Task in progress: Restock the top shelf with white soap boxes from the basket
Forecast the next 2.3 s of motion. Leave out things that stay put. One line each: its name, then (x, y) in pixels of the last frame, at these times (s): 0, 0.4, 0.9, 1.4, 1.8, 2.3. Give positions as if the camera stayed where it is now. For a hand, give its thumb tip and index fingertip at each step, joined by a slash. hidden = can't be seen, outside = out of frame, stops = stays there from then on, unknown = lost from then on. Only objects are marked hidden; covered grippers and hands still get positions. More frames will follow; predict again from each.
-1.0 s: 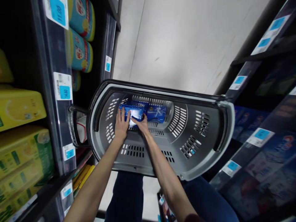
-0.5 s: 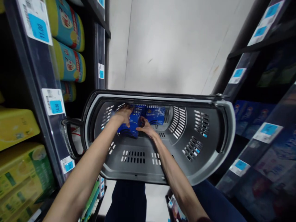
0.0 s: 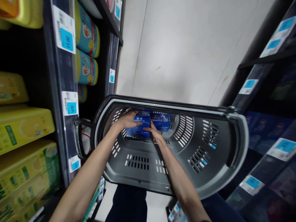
stack of blue mosquito coil boxes: (139, 125) (155, 151) hidden hidden hidden hidden
left hand: (141, 124)/(140, 112) (145, 151)/(133, 128) unknown
right hand: (144, 128)/(147, 116) (167, 157)/(161, 140) unknown

